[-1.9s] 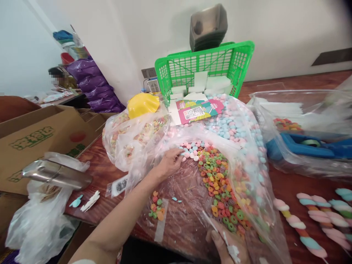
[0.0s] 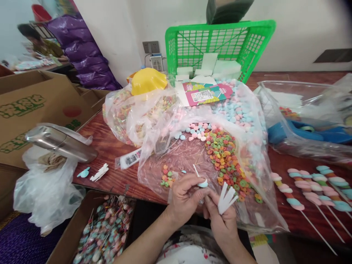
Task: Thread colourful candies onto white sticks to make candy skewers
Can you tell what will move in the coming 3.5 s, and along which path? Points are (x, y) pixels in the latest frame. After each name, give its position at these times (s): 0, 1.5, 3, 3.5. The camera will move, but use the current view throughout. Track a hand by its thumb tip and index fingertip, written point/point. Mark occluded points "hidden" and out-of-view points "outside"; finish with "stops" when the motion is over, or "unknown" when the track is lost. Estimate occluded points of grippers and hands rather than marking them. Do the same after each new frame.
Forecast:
bunch of white sticks: (227, 199) (262, 208) (228, 193) (233, 207)
white skewer stick: (199, 176) (234, 178) (214, 187) (215, 192)
blue and white marshmallow: (202, 183) (236, 184) (209, 179) (213, 183)
orange candy ring: hidden (211, 171) (203, 171) hidden
left hand: (206, 190)/(206, 182) (212, 174)/(215, 171) (202, 174)/(207, 167) (212, 177)/(225, 168)
right hand: (206, 199)/(199, 190) (235, 195)/(230, 199) (215, 195)/(209, 196) (214, 199)/(207, 194)

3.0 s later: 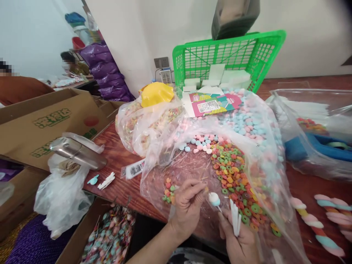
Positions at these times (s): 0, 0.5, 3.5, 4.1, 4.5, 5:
bunch of white sticks: (235, 218) (242, 238) (253, 223) (232, 220) (229, 232) (230, 231)
white skewer stick: (220, 209) (220, 215) (224, 197) (211, 195) (209, 200) (210, 200)
blue and white marshmallow: (214, 199) (218, 204) (230, 210) (221, 207) (223, 215) (224, 215)
orange candy ring: (206, 190) hidden (227, 204) (218, 202) (217, 209) (218, 209)
left hand: (204, 193)/(209, 186) (216, 199)/(229, 191) (205, 148)/(206, 152) (202, 179)/(200, 168) (199, 186)/(198, 175) (201, 189)/(200, 179)
right hand: (220, 219)/(214, 218) (219, 223)/(212, 216) (231, 216)/(229, 232) (227, 220)/(228, 235) (233, 230)/(227, 241) (236, 233)/(226, 239)

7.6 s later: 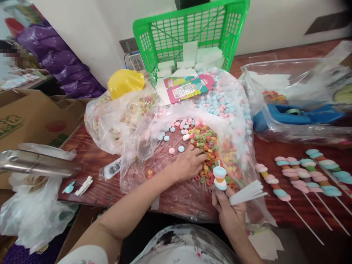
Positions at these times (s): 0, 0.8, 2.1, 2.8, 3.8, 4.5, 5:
bunch of white sticks: (246, 194) (243, 197) (192, 210) (194, 208) (199, 214) (204, 217) (226, 209)
white skewer stick: (220, 180) (218, 183) (190, 191) (190, 190) (185, 191) (192, 196) (206, 186)
blue and white marshmallow: (221, 184) (219, 186) (194, 194) (193, 194) (188, 194) (193, 200) (209, 190)
orange candy ring: (220, 179) (218, 180) (190, 190) (190, 189) (185, 190) (192, 197) (206, 186)
pink and blue marshmallow: (219, 172) (217, 173) (186, 184) (185, 185) (180, 186) (191, 193) (203, 181)
red candy ring: hidden hidden (173, 183) (172, 183) (170, 186) (185, 190) (200, 177)
left hand: (203, 163)/(205, 160) (187, 181)/(186, 180) (173, 183)/(178, 178) (171, 183)/(175, 181) (171, 182)/(176, 174) (185, 190)/(193, 188) (174, 152)/(175, 155)
right hand: (217, 189)/(211, 196) (215, 191)/(212, 198) (207, 209)/(192, 200) (207, 210)/(193, 204) (199, 205)/(186, 195) (198, 208)/(192, 215) (210, 199)/(206, 201)

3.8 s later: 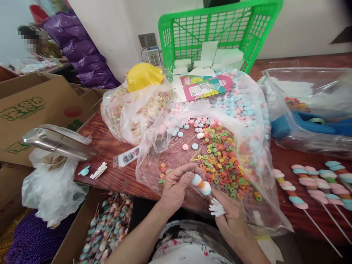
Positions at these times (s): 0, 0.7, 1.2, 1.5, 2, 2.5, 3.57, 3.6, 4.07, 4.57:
bunch of white sticks: (217, 208) (220, 212) (242, 207) (248, 208) (244, 208) (220, 205) (211, 207) (209, 207) (212, 199) (212, 199)
white skewer stick: (202, 185) (206, 191) (217, 185) (218, 186) (217, 184) (206, 183) (199, 185) (197, 186) (198, 182) (199, 179)
blue and white marshmallow: (205, 188) (208, 195) (221, 188) (223, 189) (221, 188) (210, 187) (202, 190) (201, 190) (202, 186) (203, 184)
orange candy ring: (201, 184) (207, 192) (218, 184) (220, 185) (218, 184) (207, 183) (199, 185) (197, 185) (198, 181) (200, 179)
pink and blue marshmallow: (196, 180) (205, 188) (215, 179) (217, 180) (215, 179) (202, 178) (196, 179) (194, 179) (195, 176) (196, 174)
red candy ring: (192, 177) (203, 184) (213, 174) (215, 176) (213, 175) (199, 174) (193, 173) (193, 172) (192, 171) (194, 169)
pink and blue marshmallow: hidden hidden hidden hidden (189, 155) (190, 162) (192, 165) (192, 165) (188, 164) (191, 164)
left hand: (193, 173)/(197, 166) (205, 183)/(211, 183) (188, 148)/(189, 151) (198, 144)/(198, 150) (199, 155)/(197, 147) (195, 164)/(193, 157) (190, 169)/(198, 162) (190, 169)/(198, 162) (191, 168)/(194, 158) (200, 161)/(201, 159)
right hand: (215, 200)/(203, 188) (213, 202)/(208, 209) (225, 196)/(221, 198) (226, 193)/(221, 197) (227, 194)/(221, 195) (224, 200)/(212, 197) (214, 205)/(206, 210) (213, 205)/(204, 209) (211, 198)/(206, 206) (216, 198)/(207, 203)

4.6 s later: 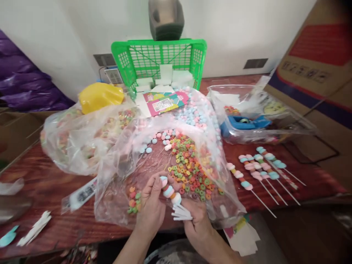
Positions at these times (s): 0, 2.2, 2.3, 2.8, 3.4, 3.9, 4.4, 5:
bunch of white sticks: (182, 213) (208, 208) (195, 214) (204, 207) (195, 216) (193, 216) (198, 215) (193, 219)
white skewer stick: (172, 195) (251, 182) stops
blue and white marshmallow: (176, 199) (248, 176) stops
orange candy ring: (173, 195) (245, 172) stops
pink and blue marshmallow: (168, 191) (242, 168) stops
red candy ring: (166, 186) (239, 163) stops
pink and blue marshmallow: (163, 180) (237, 160) stops
white skewer stick: hidden (182, 194) (175, 195) (181, 192) (177, 198) (174, 199) (178, 202) (174, 206)
blue marshmallow: hidden hidden hidden (168, 192) (160, 189) (159, 187) (162, 192) (158, 196)
blue marshmallow: hidden hidden hidden (163, 186) (156, 186) (154, 186) (157, 193) (156, 191)
left hand: (162, 179)/(165, 175) (153, 151)/(156, 151) (152, 153)/(156, 151) (169, 194)/(174, 196) (159, 189)/(157, 179) (158, 192)/(153, 181) (163, 195)/(162, 190) (154, 189)/(154, 185)
right hand: (185, 211)/(178, 220) (192, 204)/(187, 204) (192, 207)/(185, 203) (194, 205)/(190, 208) (198, 215)/(185, 204) (195, 216)/(182, 206) (191, 216)/(182, 206) (190, 217)/(178, 209)

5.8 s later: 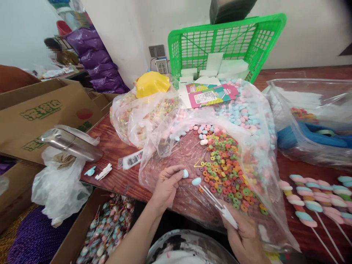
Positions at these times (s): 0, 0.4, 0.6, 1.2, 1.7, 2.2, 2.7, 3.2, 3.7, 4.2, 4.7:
bunch of white sticks: (228, 216) (227, 217) (227, 216) (229, 220) (235, 222) (232, 220) (246, 228) (253, 219) (271, 212) (236, 213) (253, 219)
white skewer stick: (210, 195) (211, 198) (211, 197) (209, 199) (208, 199) (206, 197) (211, 204) (214, 192) (237, 182) (216, 187) (225, 189)
blue marshmallow: (196, 181) (198, 186) (197, 187) (199, 183) (200, 180) (196, 177) (203, 182) (226, 207) (242, 195) (225, 198) (232, 201)
blue marshmallow: (185, 174) (193, 183) (195, 183) (198, 181) (199, 179) (196, 174) (202, 180) (225, 206) (241, 192) (224, 196) (231, 200)
left hand: (185, 173)/(185, 168) (193, 181)/(198, 179) (196, 179)/(204, 179) (200, 185)/(204, 179) (197, 179)/(203, 175) (200, 178)/(201, 172) (204, 184)/(208, 178) (222, 222)/(232, 201) (208, 179)/(210, 180) (199, 190)/(205, 190) (205, 193)/(207, 191)
right hand: (226, 216)/(213, 201) (231, 216)/(215, 201) (231, 216)/(216, 200) (221, 219)/(213, 201) (218, 218)/(210, 204) (216, 217)/(208, 204) (215, 219)/(209, 207) (225, 213)/(219, 212) (243, 206)/(239, 207) (232, 213)/(228, 207) (236, 215)/(231, 215)

